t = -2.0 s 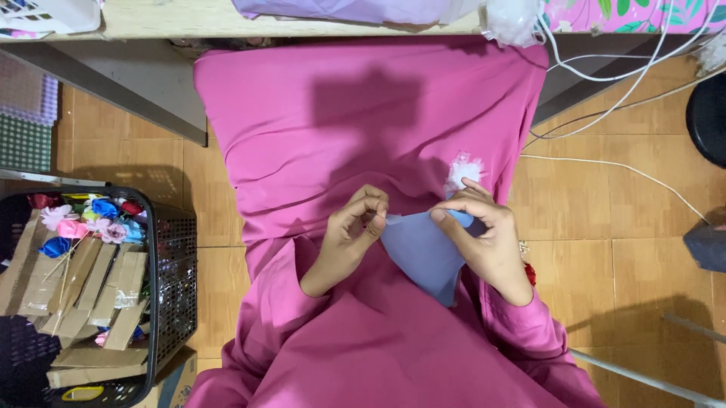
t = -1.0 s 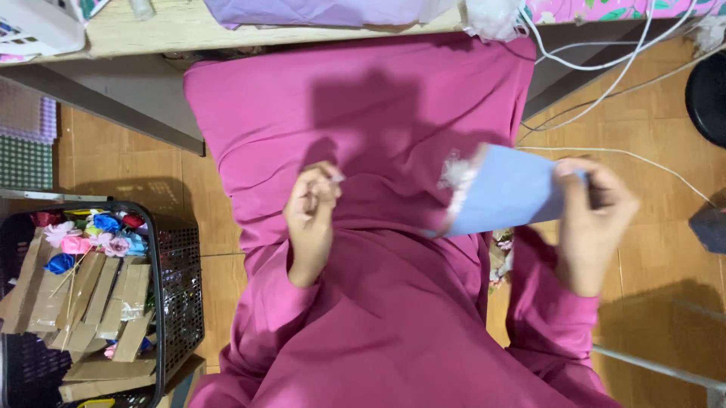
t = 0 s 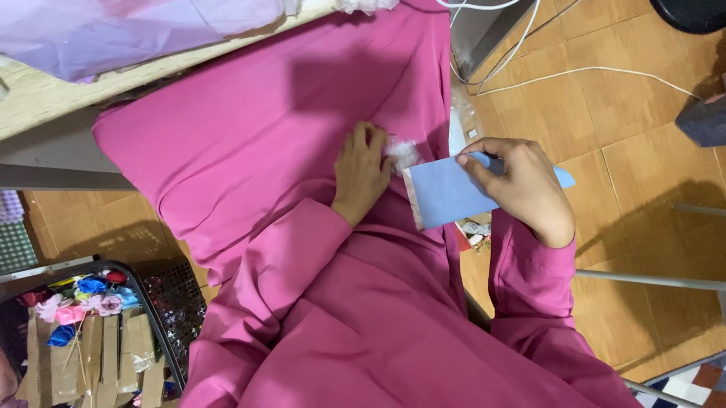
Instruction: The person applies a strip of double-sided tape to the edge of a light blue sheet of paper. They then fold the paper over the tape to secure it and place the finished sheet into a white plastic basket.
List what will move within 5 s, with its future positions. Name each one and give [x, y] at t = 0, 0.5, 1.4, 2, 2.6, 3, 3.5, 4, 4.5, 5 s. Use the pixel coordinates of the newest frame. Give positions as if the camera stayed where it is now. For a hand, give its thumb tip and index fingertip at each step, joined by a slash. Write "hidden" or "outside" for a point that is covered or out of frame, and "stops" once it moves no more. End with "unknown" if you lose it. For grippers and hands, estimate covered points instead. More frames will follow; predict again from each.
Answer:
light blue paper sheet with rose-gold border: [465, 190] [449, 179] [413, 177] [309, 221] [320, 227] [301, 211] [276, 212] [303, 273] [298, 251] [319, 312]
left hand: [390, 159]/[381, 142] [372, 151]/[390, 149] [350, 229]/[342, 212] [228, 230]/[217, 220] [257, 275]/[245, 266] [239, 267]/[225, 262] [256, 265]/[230, 276] [307, 286]/[302, 289] [244, 277]/[253, 266] [280, 286]/[280, 281]
right hand: [463, 161]/[459, 156] [469, 149]/[464, 142] [509, 136]/[501, 134] [359, 179]/[371, 200] [396, 142]/[404, 168] [378, 159]/[383, 138] [366, 160]/[388, 105] [300, 272]/[285, 230] [341, 214]/[361, 146] [310, 272]/[305, 265]

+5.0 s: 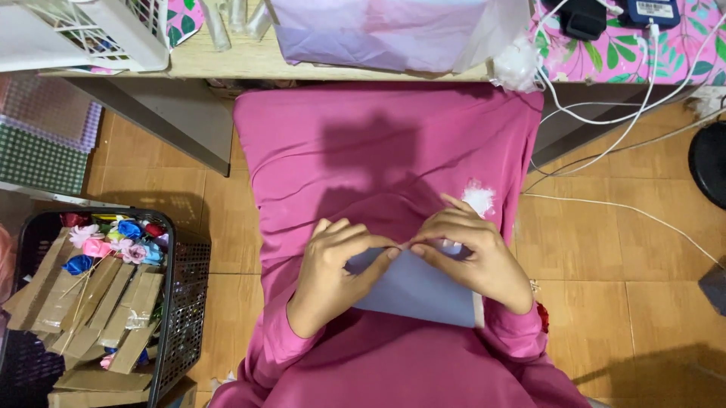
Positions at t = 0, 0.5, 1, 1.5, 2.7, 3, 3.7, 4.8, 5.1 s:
left hand: [394, 249]/[393, 246] [407, 262]/[406, 250] [402, 255]/[403, 249] [400, 256]/[401, 254] [399, 254]/[398, 256] [397, 251]/[395, 257] [407, 253]/[403, 255] [405, 252]/[401, 246] [404, 248]/[405, 239]
right hand: [415, 250]/[414, 242] [422, 259]/[418, 255] [414, 258]/[412, 256] [414, 258]/[410, 256] [419, 254]/[414, 250] [433, 251]/[431, 251] [423, 266]/[417, 246] [417, 269]/[413, 256] [416, 260]/[410, 249]

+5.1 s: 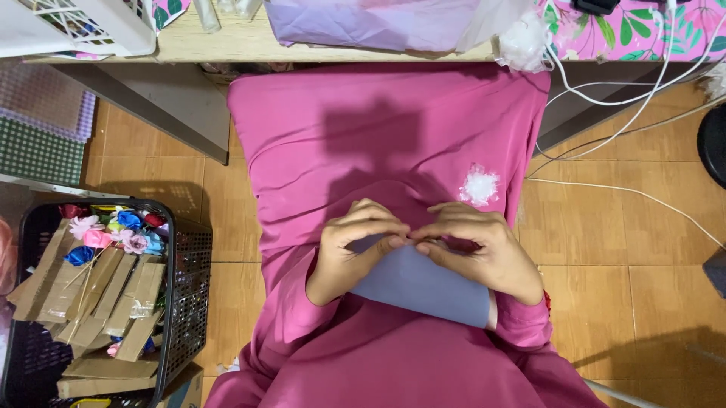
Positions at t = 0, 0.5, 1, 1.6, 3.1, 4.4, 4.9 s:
light blue paper sheet with rose-gold border: [417, 283] [418, 282] [418, 280] [418, 275] [420, 271] [476, 241] [543, 269]
left hand: [405, 236]/[406, 227] [402, 236]/[401, 238] [393, 230]/[392, 236] [395, 231]/[396, 235] [377, 221]/[380, 229] [376, 201]/[381, 197] [471, 167]/[483, 162]
right hand: [417, 248]/[411, 237] [423, 248]/[417, 242] [428, 246]/[424, 242] [429, 241]/[416, 222] [434, 242]/[424, 244] [506, 203]/[501, 202] [576, 229]/[557, 215]

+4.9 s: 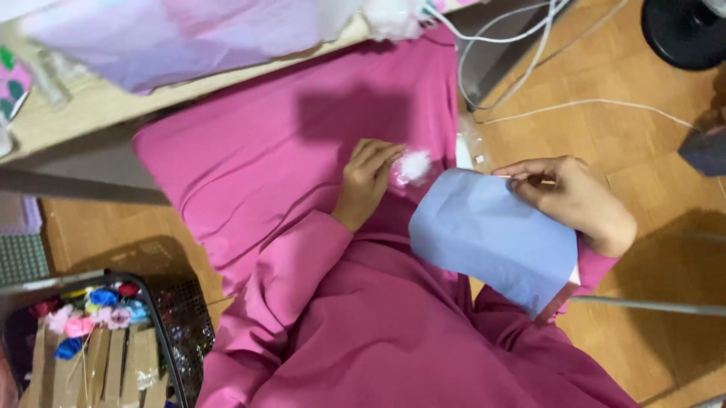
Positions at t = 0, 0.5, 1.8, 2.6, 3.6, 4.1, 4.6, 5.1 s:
light blue paper sheet with rose-gold border: [495, 236] [481, 250] [474, 244] [400, 215] [355, 171] [361, 193] [356, 199] [334, 208]
left hand: [394, 155]/[404, 147] [419, 163]/[416, 157] [400, 167]/[412, 141] [347, 226]/[347, 240] [317, 225]/[316, 209] [312, 229]/[312, 218] [304, 230]/[306, 225] [292, 226]/[299, 233]
right hand: [515, 186]/[493, 176] [482, 186]/[472, 179] [458, 188]/[440, 174] [407, 183]/[409, 163] [423, 137]/[437, 136] [465, 128]/[449, 128] [432, 139]/[437, 123] [410, 162]/[432, 116]

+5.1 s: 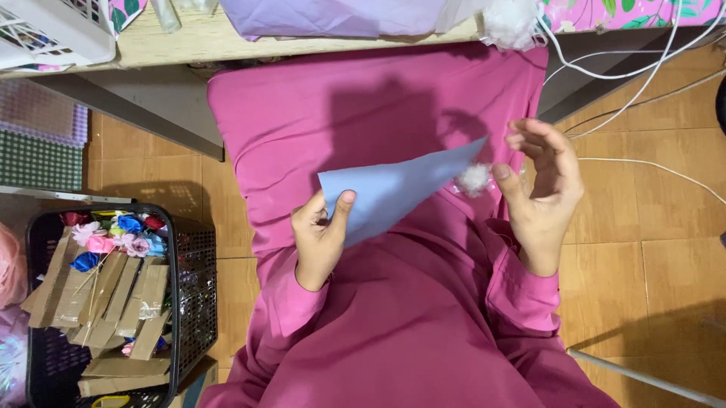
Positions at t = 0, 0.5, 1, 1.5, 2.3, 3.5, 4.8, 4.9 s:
light blue paper sheet with rose-gold border: [391, 190] [392, 206] [411, 214] [407, 206] [406, 208] [402, 216] [405, 213] [421, 225]
left hand: [347, 196]/[351, 205] [375, 214]/[372, 224] [362, 202]/[362, 217] [350, 199]/[348, 218] [350, 199]/[350, 211] [408, 223]/[409, 219] [384, 205]/[336, 157] [378, 203]/[340, 162]
right hand: [494, 160]/[529, 122] [421, 207]/[421, 165] [446, 181]/[447, 182] [447, 192]/[448, 183] [456, 195]/[449, 191] [418, 225]/[415, 223] [430, 210]/[425, 207] [435, 204]/[430, 199]

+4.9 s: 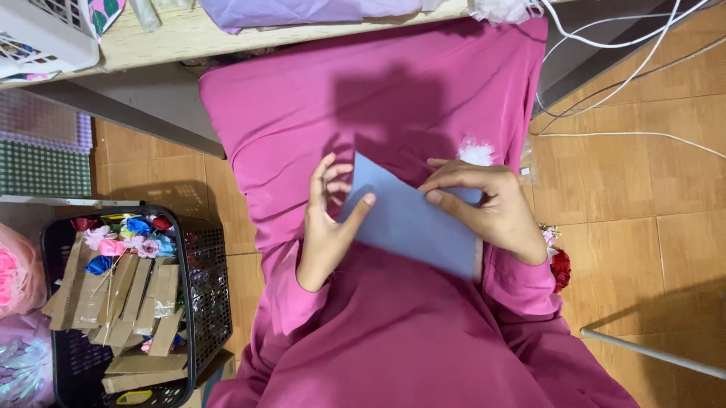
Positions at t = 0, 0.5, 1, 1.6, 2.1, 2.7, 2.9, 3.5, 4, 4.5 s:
light blue paper sheet with rose-gold border: [413, 218] [379, 200] [384, 136] [367, 88] [182, 27] outside outside outside outside outside
left hand: [371, 197]/[330, 157] [324, 196]/[309, 224] [296, 140]/[291, 132] [295, 129]/[287, 132] [129, 84]/[145, 78] outside outside outside outside outside
right hand: [426, 196]/[421, 191] [503, 160]/[536, 88] [476, 164]/[484, 144] [493, 111]/[524, 85] [328, 55]/outside outside outside outside outside outside

